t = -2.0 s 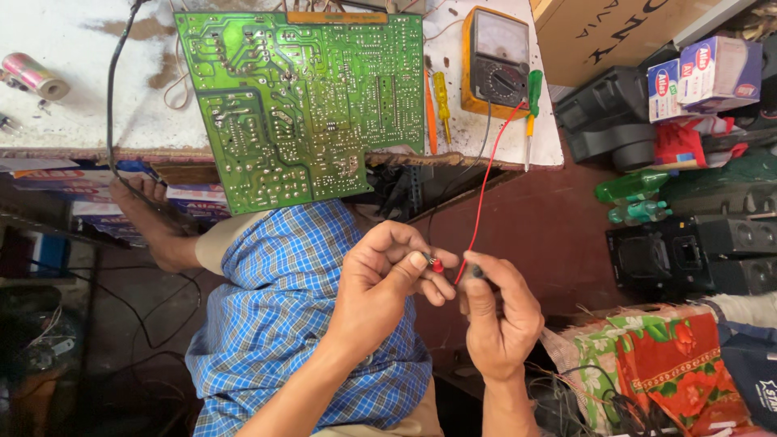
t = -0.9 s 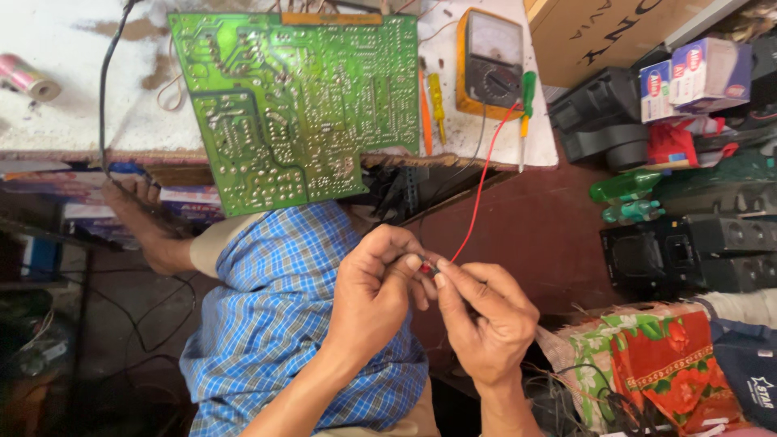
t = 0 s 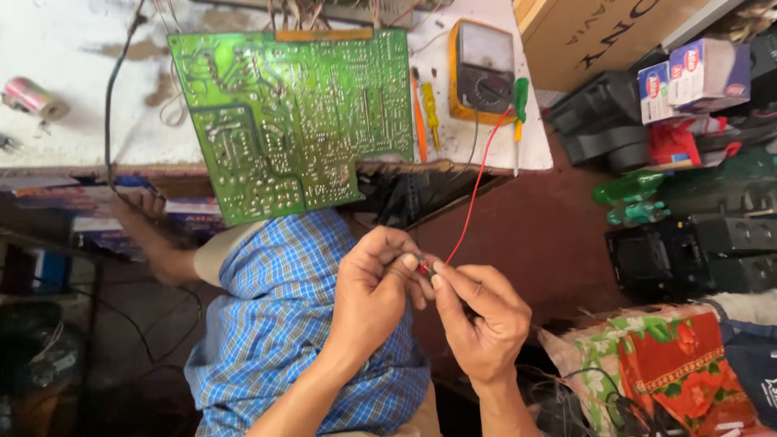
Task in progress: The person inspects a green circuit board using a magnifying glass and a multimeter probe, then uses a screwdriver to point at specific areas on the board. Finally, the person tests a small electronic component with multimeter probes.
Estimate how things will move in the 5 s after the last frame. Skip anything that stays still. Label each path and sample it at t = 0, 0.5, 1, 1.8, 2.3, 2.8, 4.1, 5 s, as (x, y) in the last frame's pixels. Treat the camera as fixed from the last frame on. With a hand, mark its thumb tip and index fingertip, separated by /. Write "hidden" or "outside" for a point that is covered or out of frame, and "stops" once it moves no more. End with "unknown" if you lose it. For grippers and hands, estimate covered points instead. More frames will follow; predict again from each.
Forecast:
red multimeter probe: (422, 267) (416, 268) (417, 259) (419, 252) (419, 255) (411, 255) (418, 258) (418, 260)
black multimeter probe: (435, 274) (428, 277) (440, 271) (460, 281) (432, 262) (426, 261) (457, 266) (433, 263)
small black electronic component: (418, 260) (412, 261) (411, 253) (413, 245) (413, 248) (406, 248) (411, 250) (411, 252)
left hand: (412, 254)/(415, 254) (406, 256)/(410, 255) (404, 247)/(408, 244) (407, 241)/(411, 238) (407, 242)/(412, 242) (401, 243)/(406, 239) (407, 248)/(411, 244) (408, 247)/(413, 244)
right hand: (441, 280)/(443, 262) (434, 278)/(434, 259) (448, 275)/(450, 257) (454, 272)/(458, 255) (434, 268)/(439, 245) (430, 266)/(434, 244) (456, 266)/(458, 252) (435, 266)/(443, 249)

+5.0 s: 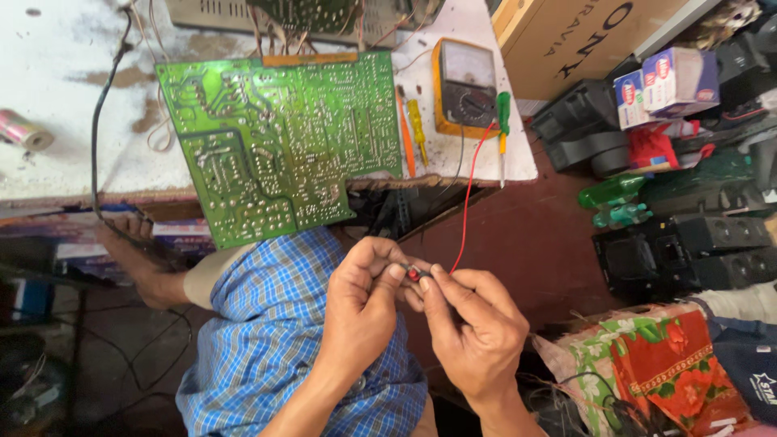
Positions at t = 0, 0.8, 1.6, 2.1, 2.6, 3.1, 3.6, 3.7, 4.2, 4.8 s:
red multimeter probe: (413, 276) (416, 274) (411, 275) (421, 277) (459, 248) (527, 265) (621, 254) (635, 251) (679, 275) (478, 261)
black multimeter probe: (427, 279) (432, 280) (425, 280) (443, 322) (421, 281) (433, 278) (411, 268) (408, 272) (263, 260) (417, 256)
small black electronic component: (406, 268) (409, 267) (405, 269) (411, 266) (412, 270) (407, 269) (376, 265) (371, 272) (203, 263) (406, 253)
left hand: (401, 263)/(406, 260) (403, 262)/(407, 261) (399, 263)/(404, 259) (401, 261)/(407, 258) (406, 266)/(409, 264) (402, 265)/(405, 263) (370, 262)/(370, 259) (363, 269)/(363, 264) (200, 263)/(202, 251) (394, 247)/(394, 244)
right hand: (429, 282)/(437, 265) (437, 285)/(445, 268) (431, 286)/(437, 269) (456, 308)/(435, 315) (428, 289)/(436, 296) (494, 273)/(536, 246) (642, 250)/(637, 227) (674, 245)/(662, 226) (722, 269)/(713, 257) (474, 265)/(482, 238)

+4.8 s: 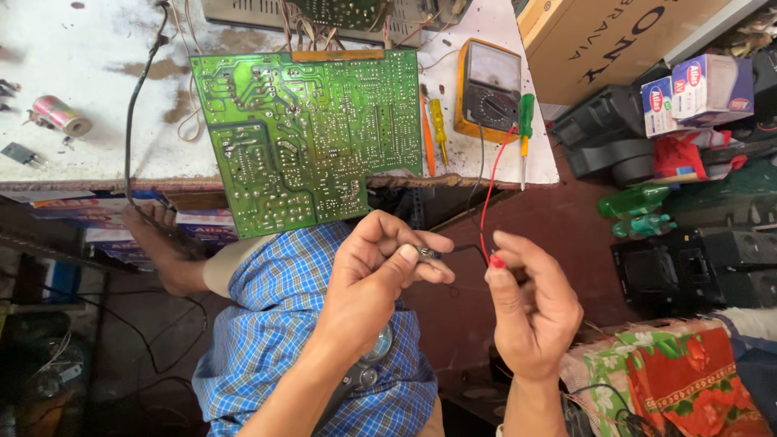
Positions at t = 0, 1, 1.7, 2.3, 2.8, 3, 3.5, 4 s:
red multimeter probe: (497, 262) (474, 265) (453, 267) (446, 265) (441, 261) (439, 260) (455, 273) hidden
black multimeter probe: (435, 255) (434, 254) (440, 227) (441, 227) (440, 224) (438, 223) hidden hidden
small black electronic component: (424, 251) (423, 250) (428, 253) (425, 254) (423, 253) (423, 253) (369, 273) hidden
left hand: (412, 245)/(412, 242) (411, 244)/(410, 243) (415, 249)/(414, 248) (413, 249)/(412, 248) (412, 250)/(411, 249) (411, 250)/(410, 249) (362, 273)/(359, 270) (253, 292)/(257, 287)
right hand: (493, 267)/(502, 239) (480, 268)/(485, 247) (455, 270)/(446, 246) (453, 269)/(447, 248) (448, 270)/(442, 244) (448, 267)/(445, 241) (441, 283)/(441, 258) (304, 285)/(297, 264)

